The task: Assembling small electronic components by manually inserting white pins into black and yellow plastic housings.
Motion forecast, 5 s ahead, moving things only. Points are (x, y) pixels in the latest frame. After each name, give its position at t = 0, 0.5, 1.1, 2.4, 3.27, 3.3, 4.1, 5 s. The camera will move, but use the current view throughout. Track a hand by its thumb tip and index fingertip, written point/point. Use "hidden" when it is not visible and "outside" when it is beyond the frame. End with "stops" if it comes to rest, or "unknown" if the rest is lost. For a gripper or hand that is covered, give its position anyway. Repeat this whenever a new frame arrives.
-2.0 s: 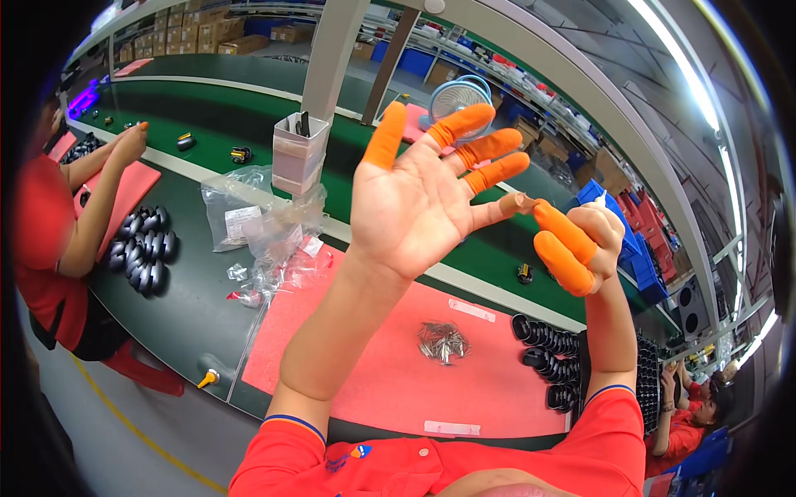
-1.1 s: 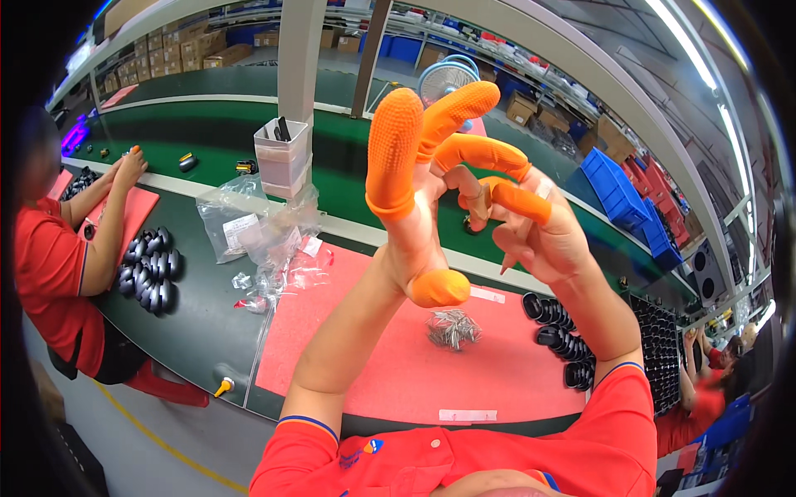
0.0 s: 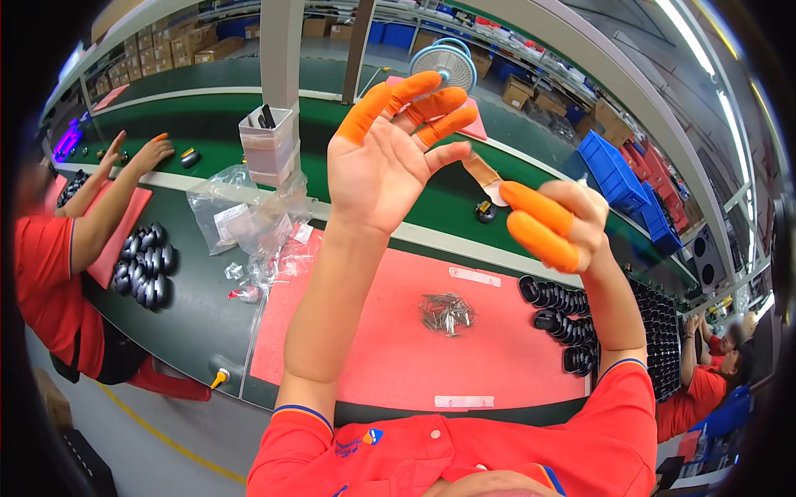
white pointed hand tool: (582, 185) (540, 219) (523, 203) (603, 122) (638, 112) (636, 109) (605, 100) (558, 255)
tan adhesive bandage: (484, 174) (456, 203) (480, 204) (600, 81) (593, 74) (592, 74) (589, 68) hidden
left hand: (377, 83)/(438, 75) (360, 100)/(453, 65) (454, 189)/(447, 63) (401, 98)/(399, 72) (383, 89)/(382, 67) (383, 88)/(383, 66) (378, 83)/(374, 69) (395, 124)/(392, 114)
right hand: (520, 226)/(521, 215) (488, 203)/(493, 169) (482, 209)/(478, 153) (600, 82)/(616, 89) (594, 85)/(602, 72) (594, 83)/(603, 70) (592, 67)/(608, 78) (609, 220)/(591, 181)

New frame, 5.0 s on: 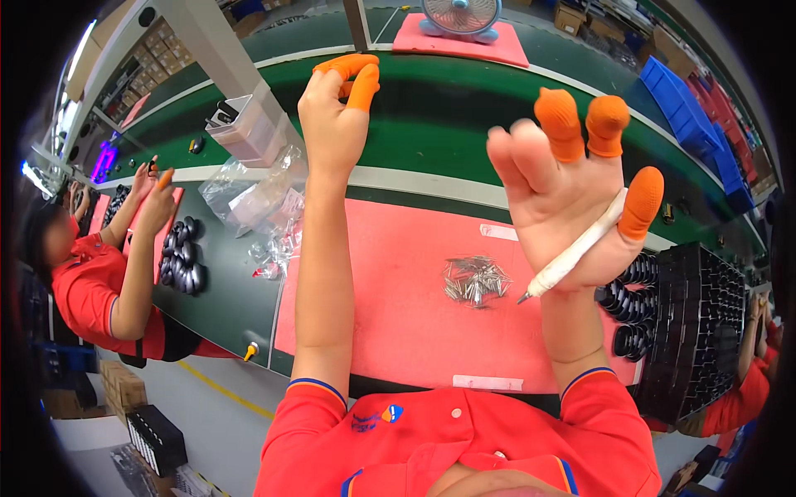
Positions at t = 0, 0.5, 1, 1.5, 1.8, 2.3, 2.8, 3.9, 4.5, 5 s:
white pointed hand tool: (576, 248) (576, 292) (562, 445) (552, 425) (550, 444) (549, 443) (544, 462) (605, 185) (594, 189) (597, 212)
black and yellow plastic housing: hidden (379, 144) (379, 144) (379, 144) (379, 144) (379, 144) (379, 144) (517, 183) (552, 227) (556, 233)
left hand: (372, 74)/(369, 64) (371, 79)/(367, 71) (363, 73)/(360, 60) (364, 72)/(366, 64) (364, 72)/(366, 65) (364, 71)/(365, 64) (398, 96)/(395, 82) (520, 184)/(521, 157) (550, 243)/(548, 216) (542, 243)/(542, 227)
right hand: (668, 193)/(630, 124) (677, 254)/(648, 140) (696, 435)/(692, 447) (667, 463)/(673, 445) outside/(678, 496) (630, 484)/(698, 464) (670, 463)/(702, 462) (657, 132)/(611, 101) (643, 139)/(606, 117) (648, 161)/(619, 170)

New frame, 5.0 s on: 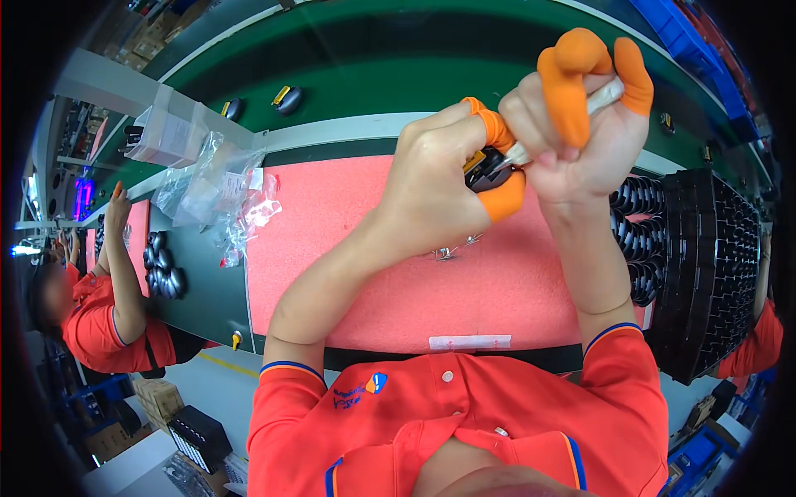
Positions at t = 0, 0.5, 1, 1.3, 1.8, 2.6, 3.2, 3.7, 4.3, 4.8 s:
white pointed hand tool: (560, 127) (562, 98) (442, 157) (420, 197) (455, 141) (445, 164) (457, 205) (453, 187) (456, 198) (462, 192)
black and yellow plastic housing: (486, 168) (420, 68) (570, 103) stops
black and yellow plastic housing: (287, 98) (287, 98) (312, 89) (328, 84) (373, 171) (371, 184) (370, 184) (367, 191) (367, 198) (368, 201)
left hand: (501, 174)/(496, 155) (443, 85)/(428, 61) (322, 91)/(314, 66) (339, 96)/(327, 69) (415, 173)/(383, 139) (408, 192)/(389, 171) (405, 191)/(391, 174) (404, 192)/(386, 174) (409, 186)/(393, 167) (412, 189)/(396, 170)
right hand: (631, 50)/(578, 56) (628, 28)/(575, 17) (431, 172)/(423, 163) (423, 197)/(416, 190) (426, 168)/(412, 159) (420, 175)/(408, 166) (428, 184)/(409, 168) (423, 182)/(400, 168) (436, 180)/(409, 166) (432, 177)/(413, 161)

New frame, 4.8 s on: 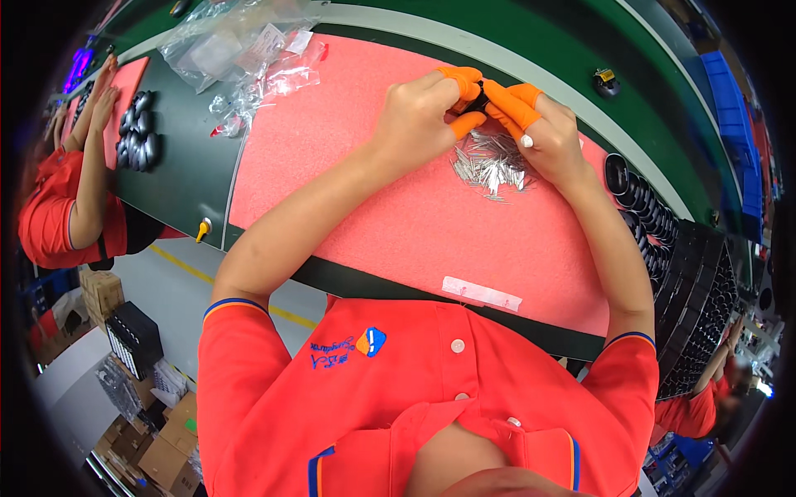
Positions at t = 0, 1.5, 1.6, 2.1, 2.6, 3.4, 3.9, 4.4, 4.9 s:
white pointed hand tool: (526, 142) (521, 77) (523, 71) (500, 131) (482, 124) (531, 116) (535, 136) (528, 146) (513, 151)
black and yellow plastic housing: (473, 99) (475, 93) (488, 95) (605, 44) (614, 61) stops
black and yellow plastic housing: outside outside outside outside (513, 2) (480, 77) (475, 72) (476, 79) (488, 77)
left hand: (476, 116)/(473, 89) (477, 117)/(481, 95) (476, 117)/(482, 92) (562, 48)/(558, 26) (492, 8)/outside (485, 123)/(476, 90) stops
right hand: (499, 114)/(492, 90) (555, 31)/(469, 41) (558, 28)/(477, 34) (510, 137)/(503, 124) (503, 131)/(495, 118) (504, 106)/(501, 94) (501, 111)/(496, 91) (503, 119)/(495, 96) (501, 124)/(490, 101)

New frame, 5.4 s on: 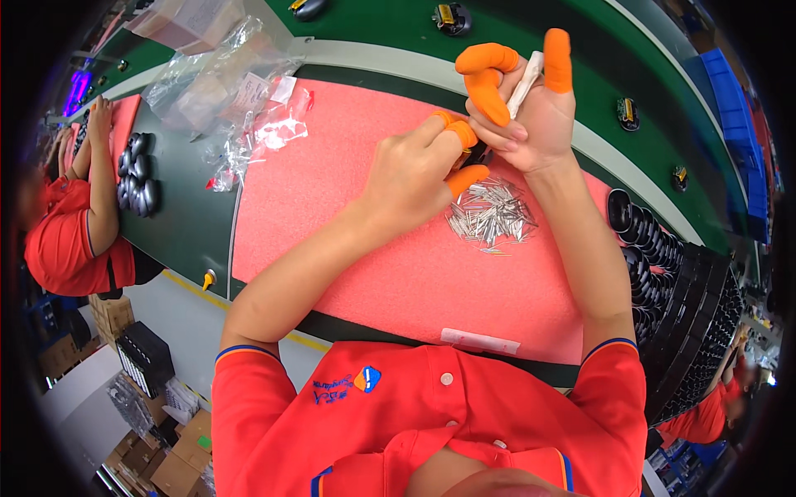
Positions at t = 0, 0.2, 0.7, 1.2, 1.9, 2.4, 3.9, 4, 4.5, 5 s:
white pointed hand tool: (519, 93) (517, 97) (514, 118) (552, 124) (444, 187) (554, 137) (522, 164) (571, 103) (530, 90) (531, 98)
black and yellow plastic housing: (471, 152) (467, 151) (459, 153) (485, 152) (629, 112) stops
black and yellow plastic housing: (451, 19) (451, 19) (451, 19) (451, 19) (526, 43) (534, 102) (460, 153) (467, 152) (464, 141) (467, 144)
left hand: (476, 173)/(467, 143) (474, 173)/(463, 145) (477, 172)/(458, 147) (476, 154)/(466, 120) (518, 25)/(501, 7) (501, 101)/(485, 59) (477, 163)/(467, 132) (476, 160)/(466, 129) (478, 166)/(468, 134) (479, 167)/(470, 135)
right hand: (555, 39)/(458, 52) (566, 42)/(465, 65) (558, 66)/(467, 115) (568, 85)/(501, 117) (469, 187)/(469, 182) (520, 145)/(518, 130) (498, 152)/(486, 130) (544, 95)/(484, 84) (583, 44)/(480, 45) (572, 50)/(480, 76)

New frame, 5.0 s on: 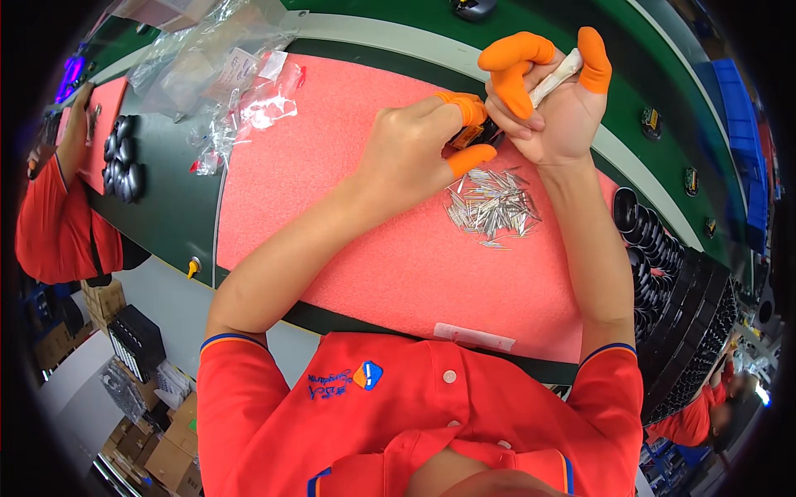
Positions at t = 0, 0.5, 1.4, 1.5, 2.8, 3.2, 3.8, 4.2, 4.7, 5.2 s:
white pointed hand tool: (546, 84) (546, 87) (497, 176) (488, 184) (539, 132) (534, 135) (564, 141) (539, 98) (529, 100) (670, 122)
black and yellow plastic housing: (478, 132) (478, 132) (605, 81) (601, 80) (626, 119) (626, 119) (626, 119) (626, 119) (626, 119) hidden
black and yellow plastic housing: (473, 6) (473, 6) (473, 6) (473, 6) (455, 136) (452, 136) (451, 143) (459, 141) (470, 142) (605, 87)
left hand: (482, 154)/(475, 119) (482, 152)/(476, 118) (594, 77)/(596, 56) (590, 65)/(592, 48) (477, 151)/(452, 125) (475, 152)/(457, 127) (474, 153)/(463, 126) (474, 157)/(455, 133) (472, 153)/(461, 126) (591, 77)/(589, 60)
right hand: (593, 38)/(492, 56) (594, 40)/(519, 55) (505, 171)/(494, 153) (501, 175)/(490, 160) (502, 133)/(499, 121) (494, 137)/(491, 124) (498, 142)/(483, 116) (617, 64)/(486, 41) (582, 53)/(462, 64) (694, 96)/(678, 68)

